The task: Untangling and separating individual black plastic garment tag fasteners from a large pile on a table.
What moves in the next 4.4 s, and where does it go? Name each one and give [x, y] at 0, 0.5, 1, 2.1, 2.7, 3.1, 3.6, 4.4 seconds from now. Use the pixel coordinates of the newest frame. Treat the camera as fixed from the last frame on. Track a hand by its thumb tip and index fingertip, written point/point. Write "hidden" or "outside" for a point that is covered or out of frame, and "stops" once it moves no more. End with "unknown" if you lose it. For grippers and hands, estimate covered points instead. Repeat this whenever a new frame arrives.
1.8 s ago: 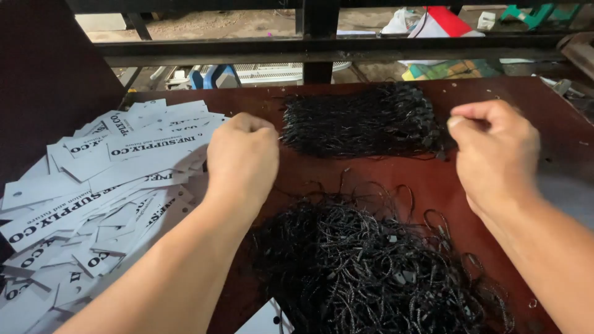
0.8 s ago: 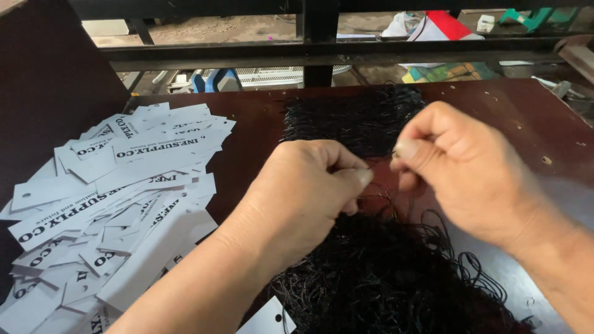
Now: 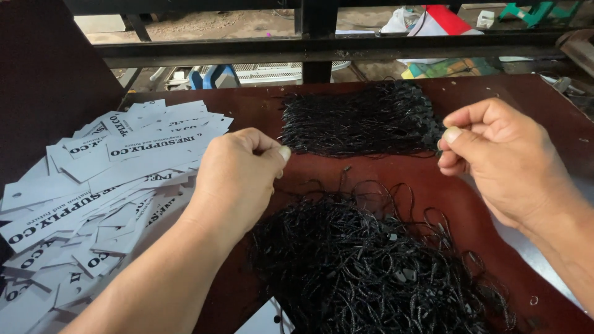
black string tag fastener: [364, 152] [361, 132] [388, 136] [360, 120] [362, 128] [364, 126] [364, 125] hidden
left hand: [283, 152]/[281, 169] [279, 127]/[276, 148] [317, 142]/[320, 155] [283, 122]/[287, 133] [286, 133]/[295, 139] [290, 134]/[294, 140] [293, 131]/[292, 134] [297, 152]/[287, 171]
right hand: [450, 133]/[447, 126] [446, 124]/[444, 127] [456, 118]/[455, 123] [439, 116]/[435, 118] [437, 118]/[431, 121] [444, 117]/[435, 120] [448, 114]/[436, 114] [405, 219]/[422, 228]

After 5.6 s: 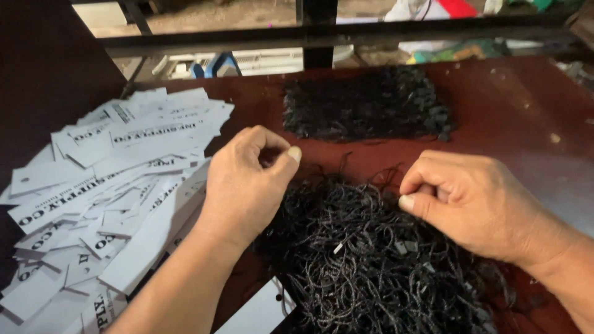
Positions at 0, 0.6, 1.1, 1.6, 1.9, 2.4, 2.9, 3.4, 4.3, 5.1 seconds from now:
left hand: [294, 151]/[288, 160] [291, 151]/[287, 158] [288, 152]/[285, 161] [290, 152]/[286, 162] [292, 153]/[286, 162] [291, 155]/[287, 162] [328, 181]/[314, 174] [304, 157]/[320, 173] [336, 201]/[330, 186] [331, 200]/[324, 193]
right hand: [403, 200]/[410, 203] [405, 202]/[405, 199] [406, 195]/[406, 198] [407, 198]/[406, 199] [408, 198]/[392, 185] [404, 197]/[390, 185] [404, 202]/[397, 197] [406, 192]/[398, 182] [413, 184]/[394, 172] [406, 192]/[403, 191]

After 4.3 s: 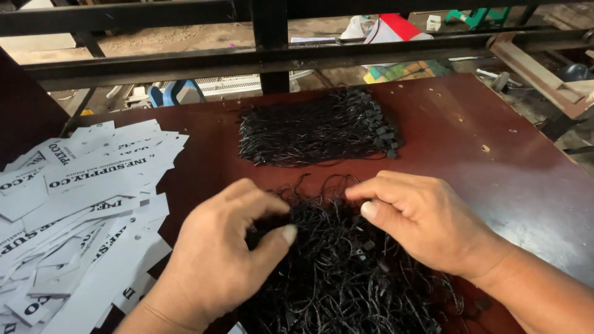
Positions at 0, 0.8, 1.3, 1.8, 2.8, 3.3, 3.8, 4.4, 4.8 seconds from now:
black string tag fastener: hidden hidden hidden hidden [292, 218] [293, 218] [317, 204] [311, 216] [319, 214]
left hand: [293, 230]/[287, 215] [290, 228]/[283, 220] [273, 245]/[277, 243] [274, 238]/[267, 237] [294, 236]/[310, 208] [294, 226]/[313, 211] [306, 240]/[311, 207] [293, 223]/[289, 237] [319, 234]/[310, 238]
right hand: [365, 206]/[348, 195] [359, 214]/[358, 212] [359, 221]/[359, 214] [361, 221]/[353, 211] [299, 235]/[300, 227] [302, 230]/[312, 237] [332, 220]/[331, 225] [330, 206]/[347, 228] [337, 217]/[323, 219]

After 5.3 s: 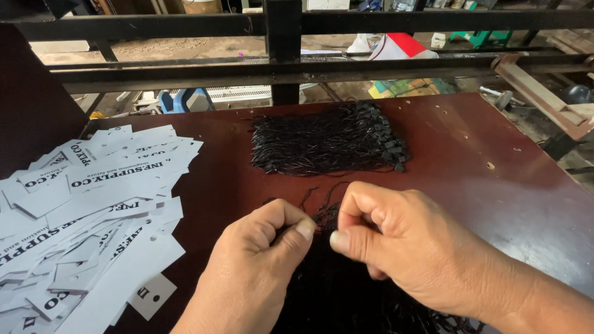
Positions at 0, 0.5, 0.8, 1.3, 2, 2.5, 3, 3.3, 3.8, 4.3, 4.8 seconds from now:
black string tag fastener: [324, 228] [331, 233] [344, 227] [344, 227] [353, 231] [374, 191] [373, 222] [368, 196] [332, 172] [348, 197] [327, 186]
left hand: [308, 228]/[310, 248] [290, 242]/[299, 251] [348, 263]/[340, 200] [318, 232]/[317, 249] [321, 243]/[313, 169] [305, 226]/[308, 243] [379, 254]/[351, 169] [359, 206]/[326, 147] [277, 180]/[285, 200] [325, 191]/[334, 206] [238, 196]/[256, 203]
right hand: [333, 238]/[357, 247] [353, 217]/[358, 230] [352, 239]/[346, 229] [357, 235]/[378, 232] [367, 233]/[361, 225] [414, 184]/[405, 179] [387, 225]/[373, 208] [380, 200]/[365, 193] [399, 169]/[397, 169] [351, 214]/[335, 210] [406, 183]/[391, 167]

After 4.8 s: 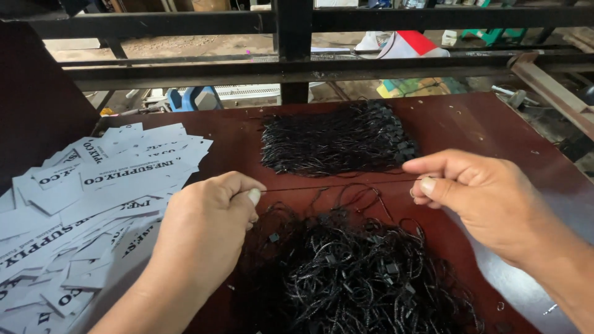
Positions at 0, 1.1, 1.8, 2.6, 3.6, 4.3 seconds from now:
black string tag fastener: [339, 186] [335, 150] hidden hidden hidden hidden
left hand: [249, 195]/[267, 202] [266, 163]/[269, 158] [302, 242]/[283, 253] [254, 261]/[271, 243] [251, 253]/[254, 265] [249, 264]/[262, 240]
right hand: [421, 185]/[405, 168] [404, 142]/[403, 135] [416, 242]/[410, 239] [415, 243]/[398, 231] stops

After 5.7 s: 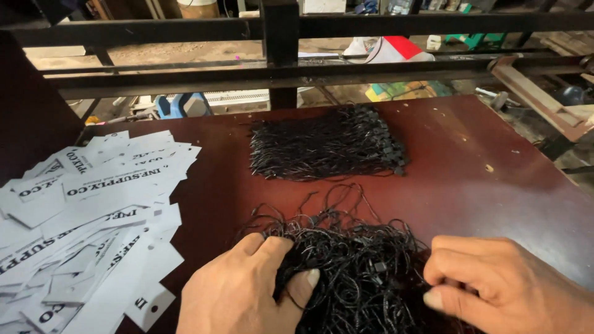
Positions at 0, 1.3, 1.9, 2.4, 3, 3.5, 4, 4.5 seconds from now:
black string tag fastener: hidden [411, 235] [370, 203] [350, 203] [364, 212] [372, 210] [396, 178] [331, 189]
left hand: [311, 275]/[283, 257] [341, 282]/[323, 233] [359, 244]/[362, 196] [347, 220]/[362, 185] [333, 215]/[349, 223] [303, 232]/[320, 235] [365, 211]/[360, 244] [235, 201]/[256, 210]
right hand: [425, 292]/[448, 298] [422, 235]/[422, 234] [387, 209]/[365, 206] [372, 205]/[339, 205] [388, 221]/[392, 223] [424, 198]/[414, 200] [424, 144]/[428, 153] [411, 188]/[409, 188]

